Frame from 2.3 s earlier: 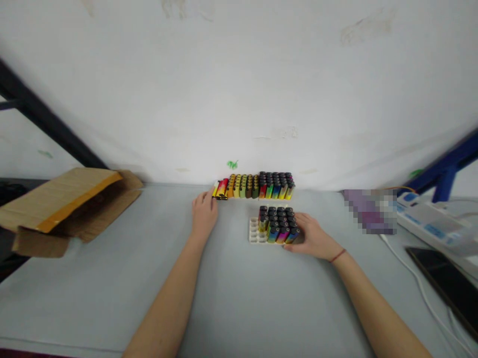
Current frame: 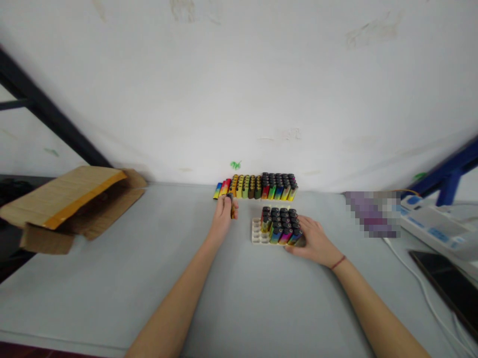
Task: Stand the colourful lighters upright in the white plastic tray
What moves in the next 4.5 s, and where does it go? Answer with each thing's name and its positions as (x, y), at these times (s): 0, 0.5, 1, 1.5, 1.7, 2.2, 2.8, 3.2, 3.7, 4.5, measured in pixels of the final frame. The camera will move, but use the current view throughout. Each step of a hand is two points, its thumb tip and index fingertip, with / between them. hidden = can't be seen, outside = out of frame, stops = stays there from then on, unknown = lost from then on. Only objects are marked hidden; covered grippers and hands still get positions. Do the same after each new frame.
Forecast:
pale pink and yellow lighter: (232, 207) (229, 207) (223, 207) (221, 207) (221, 207) (224, 206) (263, 225) (263, 227) stops
left hand: (233, 195)/(231, 201) (224, 192)/(233, 206) (219, 194)/(222, 212) (216, 195)/(222, 212) (218, 196)/(221, 212) (220, 194)/(229, 207) (262, 230)/(266, 224) (264, 231)/(268, 226) (266, 234)/(266, 228) (213, 199)/(216, 197)

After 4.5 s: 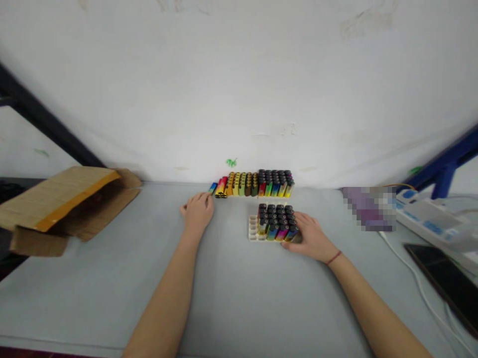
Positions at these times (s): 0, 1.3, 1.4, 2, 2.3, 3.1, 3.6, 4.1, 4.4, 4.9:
blue and yellow lighter: (212, 190) (218, 196) (219, 198) (219, 205) (221, 207) (221, 207) (237, 209) (260, 225) (263, 229) (264, 231)
left hand: (210, 198)/(213, 195) (218, 189)/(220, 191) (219, 188)/(223, 192) (215, 192)/(222, 210) (218, 197)/(221, 211) (218, 197)/(223, 212) (232, 197)/(238, 203) (263, 225)/(260, 218) (266, 231)/(263, 222) (264, 231)/(266, 230)

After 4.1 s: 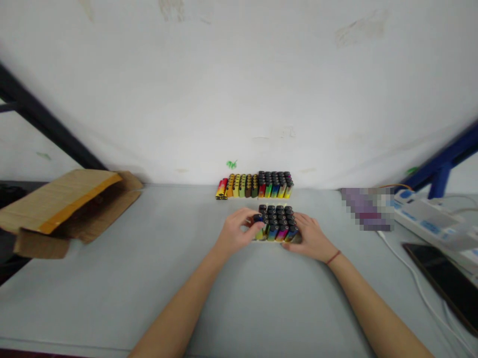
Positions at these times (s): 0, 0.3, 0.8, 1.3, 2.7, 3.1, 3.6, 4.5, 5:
red and yellow lighter: (222, 187) (222, 187) (222, 187) (222, 187) (228, 200) (232, 209) stops
left hand: (263, 226)/(260, 219) (266, 232)/(263, 223) (264, 231)/(266, 231) (218, 196)/(218, 189) (227, 188)/(227, 193) (224, 191)/(236, 207) (228, 194)/(234, 214) stops

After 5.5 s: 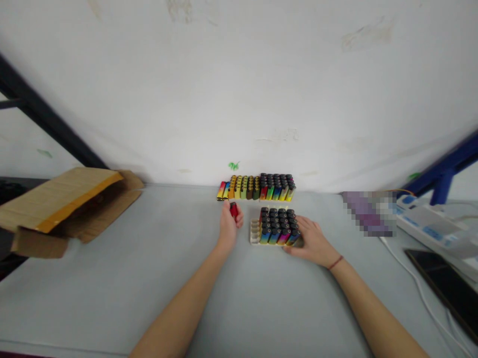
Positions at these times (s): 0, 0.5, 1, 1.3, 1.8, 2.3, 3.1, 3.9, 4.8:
red and yellow lighter: (234, 210) (249, 209) (255, 215) stops
red and yellow lighter: (221, 190) (221, 190) (221, 190) (221, 190) (222, 189) (212, 185) (229, 199) (208, 202) (205, 204)
left hand: (229, 198)/(238, 211) (247, 203)/(251, 201) (257, 214)/(258, 207) (237, 202)/(242, 197) (224, 185)/(223, 193) (214, 185)/(213, 184) (235, 194)/(236, 195) (203, 193)/(210, 204) (198, 193)/(208, 207)

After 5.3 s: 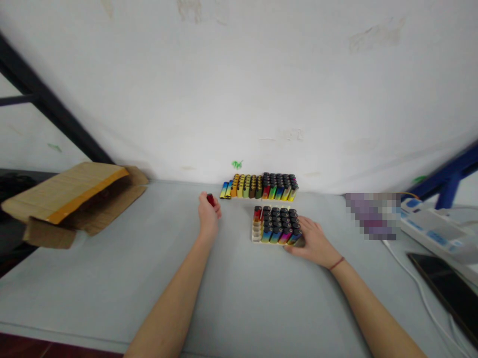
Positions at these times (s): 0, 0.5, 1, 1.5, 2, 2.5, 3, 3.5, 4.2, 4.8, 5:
red and yellow lighter: (211, 201) (244, 215) (253, 217) (257, 220) stops
blue and yellow lighter: (224, 190) (224, 190) (224, 190) (224, 190) (224, 190) (225, 189) (219, 197) (212, 189) (223, 202) (221, 207) (221, 208)
left hand: (206, 191)/(215, 202) (248, 211)/(249, 210) (252, 215)/(253, 210) (257, 217)/(258, 208) (256, 218)/(261, 217) (224, 200)/(223, 192) (221, 201)/(217, 195) (209, 188)/(212, 186) (209, 189)/(228, 199) (217, 197)/(224, 211) (216, 197)/(223, 212)

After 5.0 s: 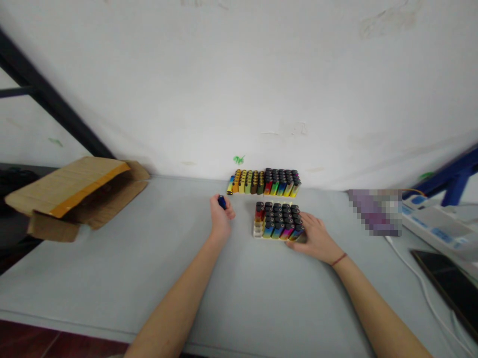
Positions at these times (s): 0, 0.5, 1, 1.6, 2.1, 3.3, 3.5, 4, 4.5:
blue and yellow lighter: (222, 203) (224, 203) (237, 203) (253, 216) (256, 220) stops
blue and yellow lighter: (231, 185) (231, 185) (231, 185) (231, 185) (231, 185) (229, 184) (229, 188) (230, 189) (224, 192)
left hand: (217, 192)/(224, 207) (220, 194)/(226, 207) (242, 193)/(244, 197) (252, 217)/(255, 212) (256, 221)/(256, 214) (227, 183)/(229, 190) (224, 183)/(226, 190) (228, 188)/(232, 192) (227, 189)/(228, 189)

